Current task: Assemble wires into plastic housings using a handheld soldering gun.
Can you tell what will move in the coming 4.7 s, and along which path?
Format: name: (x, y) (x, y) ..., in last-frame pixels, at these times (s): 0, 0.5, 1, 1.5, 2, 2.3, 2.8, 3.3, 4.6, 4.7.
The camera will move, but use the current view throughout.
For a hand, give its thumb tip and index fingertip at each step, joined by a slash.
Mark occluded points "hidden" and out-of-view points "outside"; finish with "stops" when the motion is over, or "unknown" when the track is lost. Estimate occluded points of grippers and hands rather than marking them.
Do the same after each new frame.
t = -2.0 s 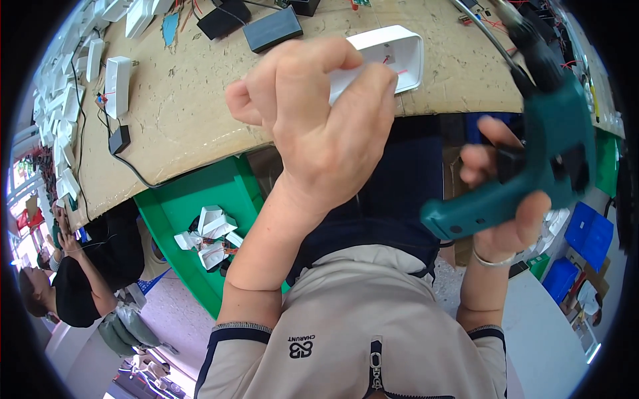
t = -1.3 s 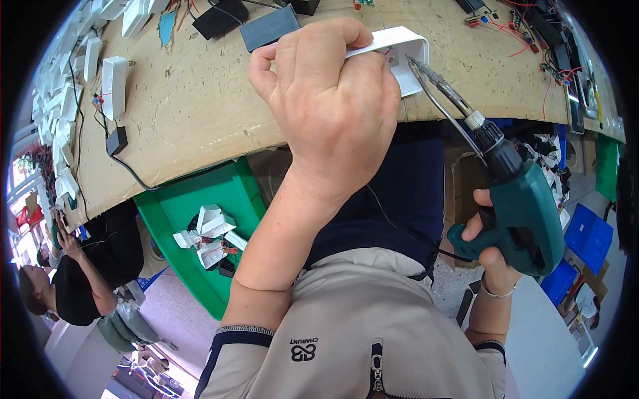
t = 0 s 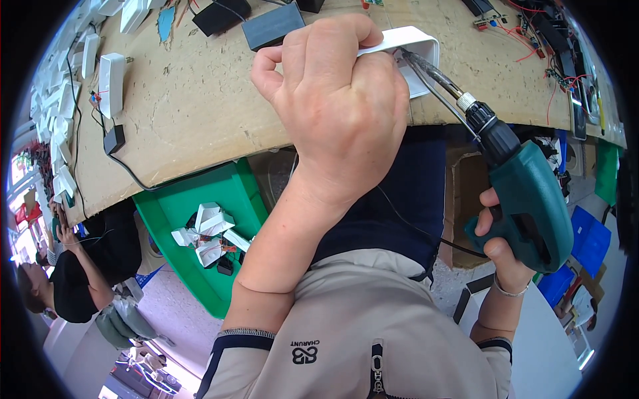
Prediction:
green soldering gun: (529, 198) (533, 198) (532, 200) (533, 203) (532, 203) (529, 200) (534, 211) (550, 249) (552, 234) (553, 232)
left hand: (379, 64)/(381, 64) (377, 62)/(379, 61) (389, 69)/(394, 70) (384, 60)/(390, 47) unknown
right hand: (485, 250)/(504, 176) (479, 251)/(500, 207) (481, 253)/(513, 176) (484, 256)/(510, 178) (483, 253)/(509, 180) (480, 257)/(505, 178) (484, 264)/(511, 184) (501, 299)/(523, 212) (516, 279)/(538, 197) (515, 274)/(536, 194)

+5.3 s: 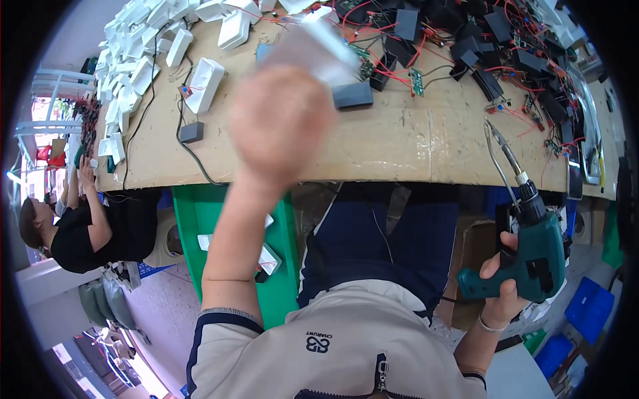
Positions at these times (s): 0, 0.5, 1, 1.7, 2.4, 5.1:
green soldering gun: (539, 254) (544, 270) (550, 271) (548, 259) (537, 263) (519, 290)
white plastic housing: (318, 55) (435, 144) (432, 144) (432, 144) (432, 144) (441, 144)
black box module with red wires: hidden hidden (457, 62) (241, 110) (243, 118) (448, 147)
left hand: (312, 92)/(316, 92) (430, 173)/(442, 161) (442, 64)/(443, 50) (248, 136)/(244, 121) (286, 136)/(293, 120) (432, 154)/(439, 142)
right hand: (510, 282)/(527, 228) (514, 298)/(535, 244) (521, 297)/(541, 243) (516, 291)/(533, 231) (502, 297)/(524, 231) (484, 319)/(499, 264)

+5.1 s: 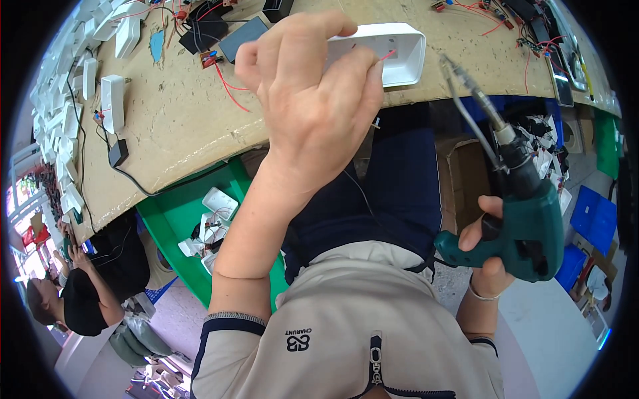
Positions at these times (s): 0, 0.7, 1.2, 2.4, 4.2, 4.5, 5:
green soldering gun: (529, 224) (504, 210) (497, 198) (494, 188) (493, 194) (508, 215) (517, 114)
black box module with red wires: (385, 57) (382, 46) (382, 46) (380, 47) (380, 44) (379, 45) (379, 50)
left hand: (368, 71)/(370, 53) (368, 58)/(371, 44) (377, 40)/(378, 30) (364, 61)/(367, 50) (368, 58)/(363, 53) (369, 57)/(365, 54) (392, 44)/(386, 38)
right hand: (491, 270)/(496, 193) (460, 250)/(470, 189) (449, 241)/(465, 180) (441, 230)/(460, 191) (440, 241)/(468, 175) (458, 254)/(474, 187) (527, 166)/(476, 83)

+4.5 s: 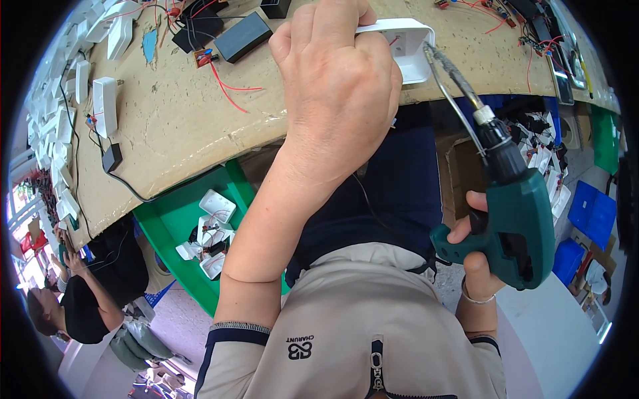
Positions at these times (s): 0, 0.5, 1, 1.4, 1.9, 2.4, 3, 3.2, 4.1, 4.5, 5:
green soldering gun: (519, 219) (531, 118) (504, 88) (503, 87) (504, 85) (501, 82) (528, 112) (550, 185) (507, 196) (506, 189) (507, 188)
black box module with red wires: (393, 41) (395, 46) (398, 74) (395, 89) (394, 59) (379, 61) (396, 61) stops
left hand: (382, 53)/(379, 50) (407, 40)/(404, 33) (395, 71)/(395, 54) (380, 104)/(370, 87) (371, 88)/(386, 70) (351, 57)/(348, 53) (400, 31)/(397, 24) (410, 42)/(403, 39) stops
right hand: (471, 260)/(484, 190) (542, 172)/(488, 83) (525, 120)/(469, 58) (524, 119)/(467, 57) (524, 117)/(471, 57) (517, 111)/(468, 54) (540, 169)/(488, 77) (522, 237)/(503, 149) (466, 245)/(473, 183) (464, 238)/(472, 184) (466, 242)/(473, 195)

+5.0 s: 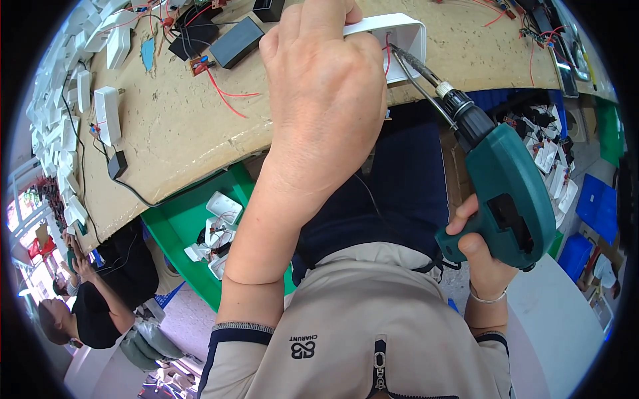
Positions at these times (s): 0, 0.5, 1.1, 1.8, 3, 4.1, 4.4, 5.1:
green soldering gun: (508, 185) (511, 188) (512, 189) (523, 216) (567, 232) (554, 185) (556, 179) (564, 203)
white plastic housing: (380, 48) (382, 48) (382, 48) (377, 45) (204, 276) (240, 234) stops
white plastic housing: hidden hidden hidden hidden hidden outside (101, 62) (375, 39)
right hand: (465, 240)/(474, 192) (470, 243)/(480, 176) (467, 246)/(486, 171) (479, 268)/(500, 189) (531, 275)/(555, 197) (523, 224)/(535, 156) (525, 217)/(537, 152) (532, 239)/(549, 166)

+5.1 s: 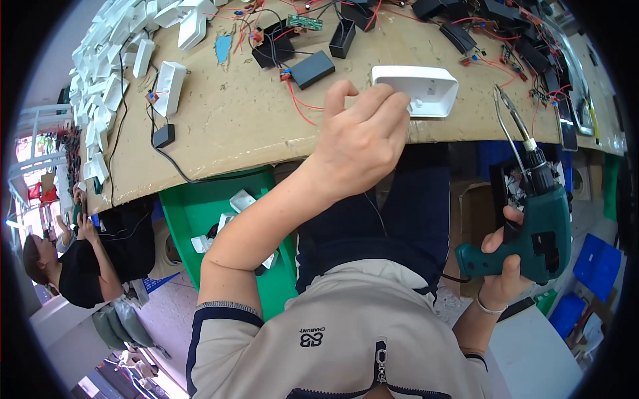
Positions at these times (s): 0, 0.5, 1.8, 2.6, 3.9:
green soldering gun: (545, 229) (544, 232) (552, 201) (500, 113) (534, 189)
gray-black box module with red wires: (312, 70) (312, 70) (156, 27) (412, 169) (417, 96)
black box module with circuit board: (273, 53) hidden (239, 87) (245, 103) (245, 103)
black box module with circuit board: (279, 33) (279, 33) (208, 58) (220, 56) (220, 56)
left hand: (393, 124)/(400, 116) (287, 97)/(301, 85) unknown
right hand: (516, 256)/(536, 203) (514, 261)/(535, 208) (531, 241)/(533, 177) (506, 137)/(477, 94) (515, 226)/(504, 167)

